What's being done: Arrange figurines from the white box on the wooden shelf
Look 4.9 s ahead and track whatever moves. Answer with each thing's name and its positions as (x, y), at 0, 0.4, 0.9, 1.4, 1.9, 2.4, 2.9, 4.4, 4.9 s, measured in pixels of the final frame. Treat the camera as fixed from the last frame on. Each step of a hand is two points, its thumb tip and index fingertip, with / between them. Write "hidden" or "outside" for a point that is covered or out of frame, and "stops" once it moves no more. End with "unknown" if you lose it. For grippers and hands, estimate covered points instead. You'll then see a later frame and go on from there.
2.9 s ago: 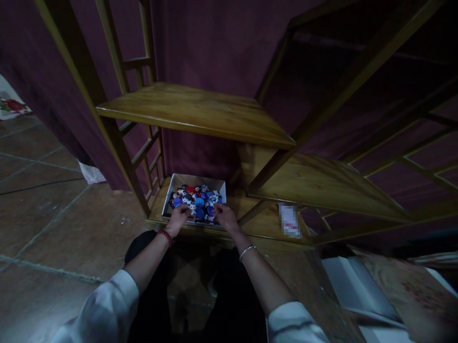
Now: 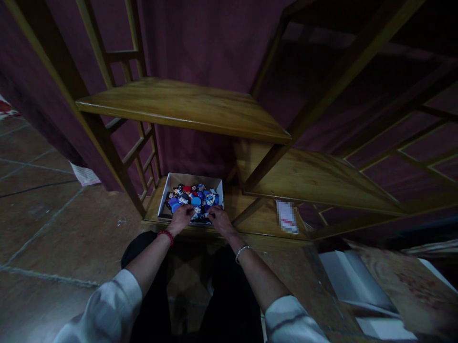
left hand: (194, 213)/(195, 209) (194, 212)/(194, 209) (194, 213)/(196, 210) (194, 213)/(196, 210) (199, 217)/(202, 213) (199, 217)/(204, 215) (200, 213)/(202, 207) (198, 213)/(197, 213) (198, 212)/(196, 210)
right hand: (208, 216)/(206, 215) (208, 215)/(206, 212) (208, 213)/(204, 211) (207, 215)/(205, 212) (211, 211)/(208, 210) (212, 211)/(206, 207) (209, 208)/(204, 204) (208, 215)/(204, 214) (208, 215)/(204, 214)

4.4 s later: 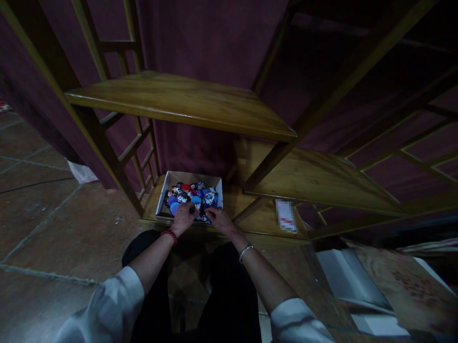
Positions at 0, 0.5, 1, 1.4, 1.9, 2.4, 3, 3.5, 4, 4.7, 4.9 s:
right hand: (207, 214)/(203, 212) (207, 214)/(202, 213) (208, 214)/(203, 212) (211, 211)/(206, 209) (213, 208)/(209, 205) (212, 209)/(208, 206) (214, 207)/(209, 207) (214, 208)/(210, 208) (210, 212)/(209, 210) (204, 203)/(201, 201) (201, 202)/(200, 199)

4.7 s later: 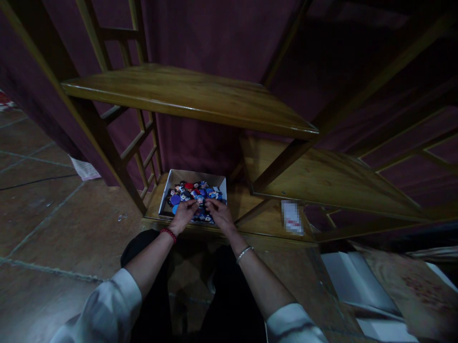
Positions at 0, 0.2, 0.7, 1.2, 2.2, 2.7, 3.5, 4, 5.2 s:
small figurine head: (202, 202) (202, 202) (204, 202) (205, 199) (219, 196) stops
purple figurine body: hidden hidden hidden hidden (216, 215) (216, 215) hidden hidden (207, 202)
left hand: (201, 204)/(202, 204) (203, 204)/(204, 204) (202, 204)/(206, 204) (204, 203)/(204, 203) (207, 206)/(210, 206) (213, 211)/(215, 213) (220, 213)/(224, 217) unknown
right hand: (208, 203)/(205, 201) (205, 202)/(203, 199) (207, 201)/(206, 199) (209, 201)/(207, 198) (220, 198)/(220, 194) stops

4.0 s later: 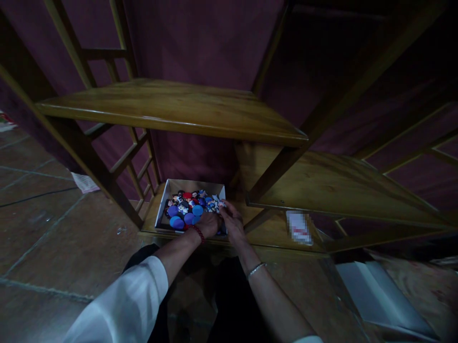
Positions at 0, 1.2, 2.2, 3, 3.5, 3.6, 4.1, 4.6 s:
small figurine head: (222, 205) (219, 205) (212, 205) stops
right hand: (220, 206)/(222, 199) (218, 207)/(219, 201) (214, 210)/(214, 203) stops

